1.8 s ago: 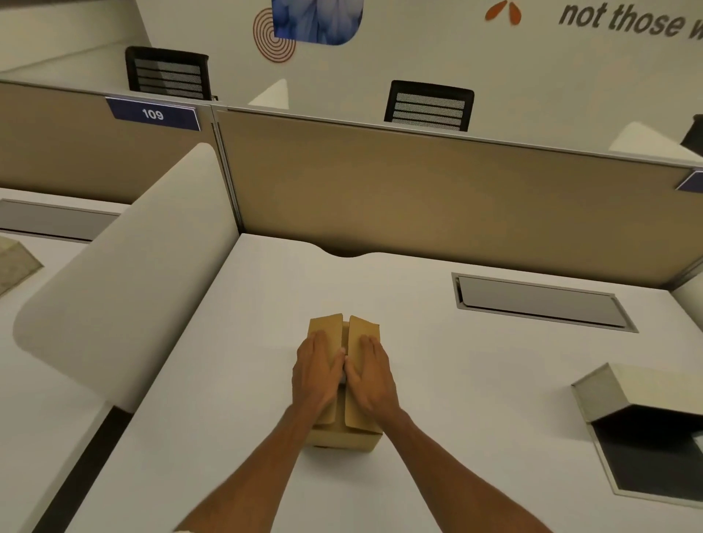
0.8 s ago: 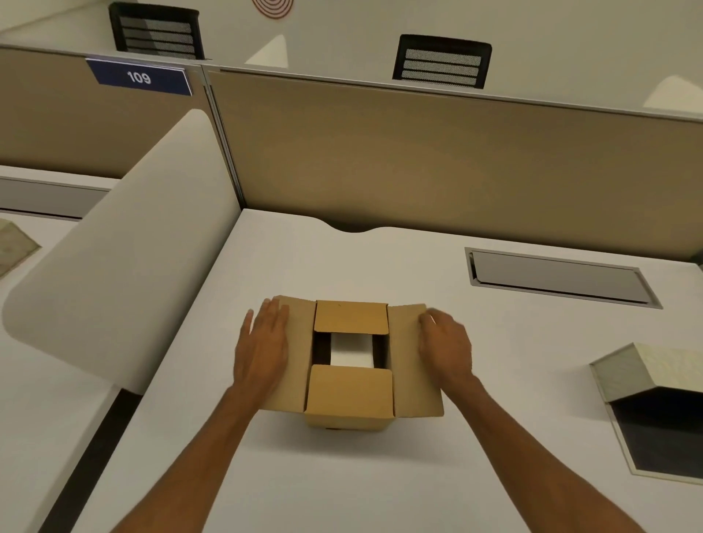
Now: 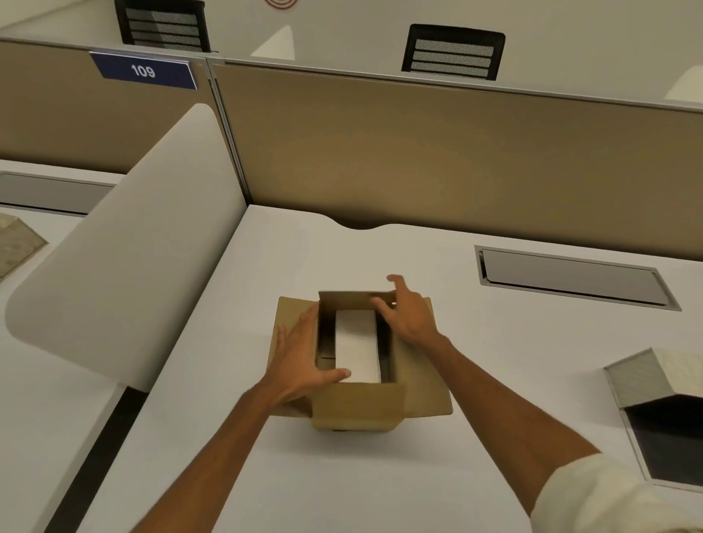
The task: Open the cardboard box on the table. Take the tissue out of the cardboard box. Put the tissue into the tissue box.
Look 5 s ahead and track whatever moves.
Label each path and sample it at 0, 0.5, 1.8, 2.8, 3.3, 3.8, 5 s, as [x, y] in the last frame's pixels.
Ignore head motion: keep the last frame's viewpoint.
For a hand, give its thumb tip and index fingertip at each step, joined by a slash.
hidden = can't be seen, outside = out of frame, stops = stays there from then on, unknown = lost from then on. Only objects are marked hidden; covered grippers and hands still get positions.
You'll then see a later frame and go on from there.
stack of white tissues: [357, 347] [357, 347] [355, 365] [367, 362] [514, 362] outside outside
left hand: [351, 373]/[318, 305] [346, 443]/[314, 340] [351, 442]/[314, 341] [354, 438]/[318, 339] [386, 336]/[379, 339] [597, 413]/[508, 380] [682, 443]/[642, 427]
right hand: [372, 297]/[389, 278] [373, 290]/[396, 280] [345, 360]/[372, 356] [356, 338]/[367, 339] [457, 312]/[451, 313] [599, 360]/[570, 355] outside

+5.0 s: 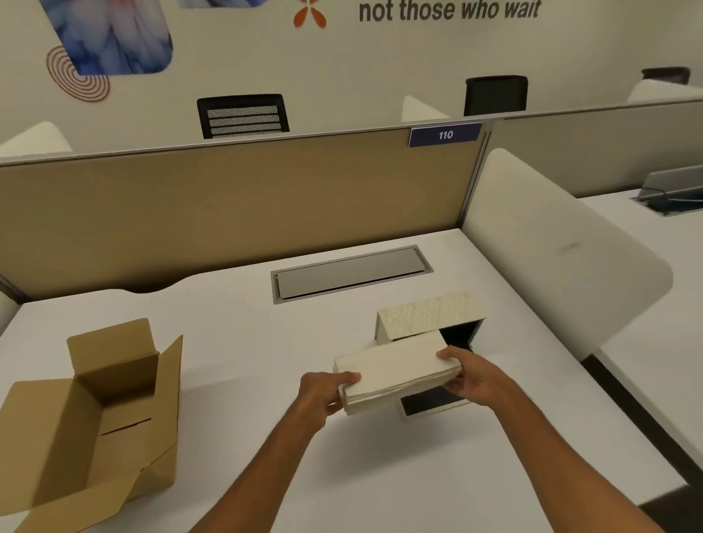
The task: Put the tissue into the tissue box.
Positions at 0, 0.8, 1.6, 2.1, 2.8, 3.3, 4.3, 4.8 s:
stack of white tissues: [397, 371] [456, 364] [455, 364] [457, 364] [457, 363] [463, 360] [455, 362] [456, 362]
left hand: [365, 380]/[351, 379] [412, 374]/[400, 378] [407, 368]/[387, 375] [408, 367]/[389, 374] [405, 360]/[388, 372] [408, 358]/[388, 357] [419, 400]/[412, 354] [424, 401]/[412, 349]
right hand: [437, 356]/[440, 358] [476, 360]/[482, 359] [472, 361]/[473, 360] [473, 352]/[478, 355] [470, 335]/[483, 349] [469, 342]/[480, 332] [487, 382]/[452, 342] [484, 381]/[451, 333]

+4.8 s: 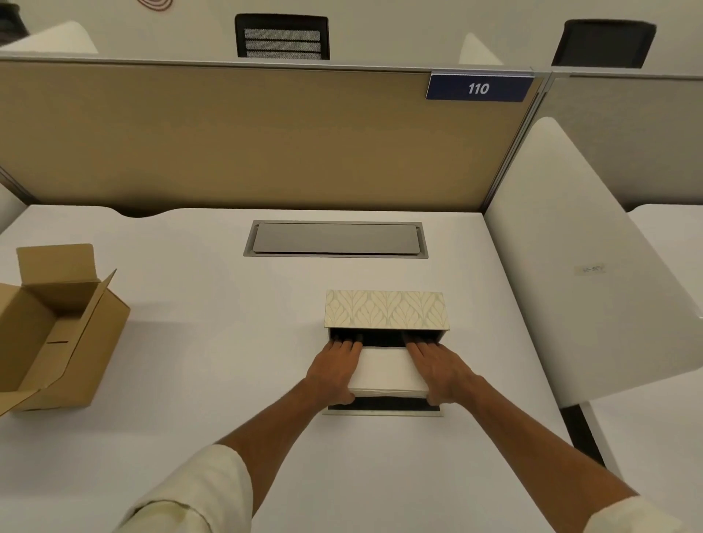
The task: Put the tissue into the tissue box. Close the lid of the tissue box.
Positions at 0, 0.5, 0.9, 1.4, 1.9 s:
patterned cream tissue box: [386, 337] [386, 337] [385, 339] [387, 357] [387, 368]
left hand: [351, 399]/[358, 341] [318, 311]/[320, 316] [317, 313]/[325, 325] [318, 347]/[324, 354] [320, 361]/[327, 385]
right hand: [426, 397]/[407, 334] [441, 327]/[454, 314] [441, 327]/[446, 327] [430, 367]/[452, 358] [450, 361]/[442, 382]

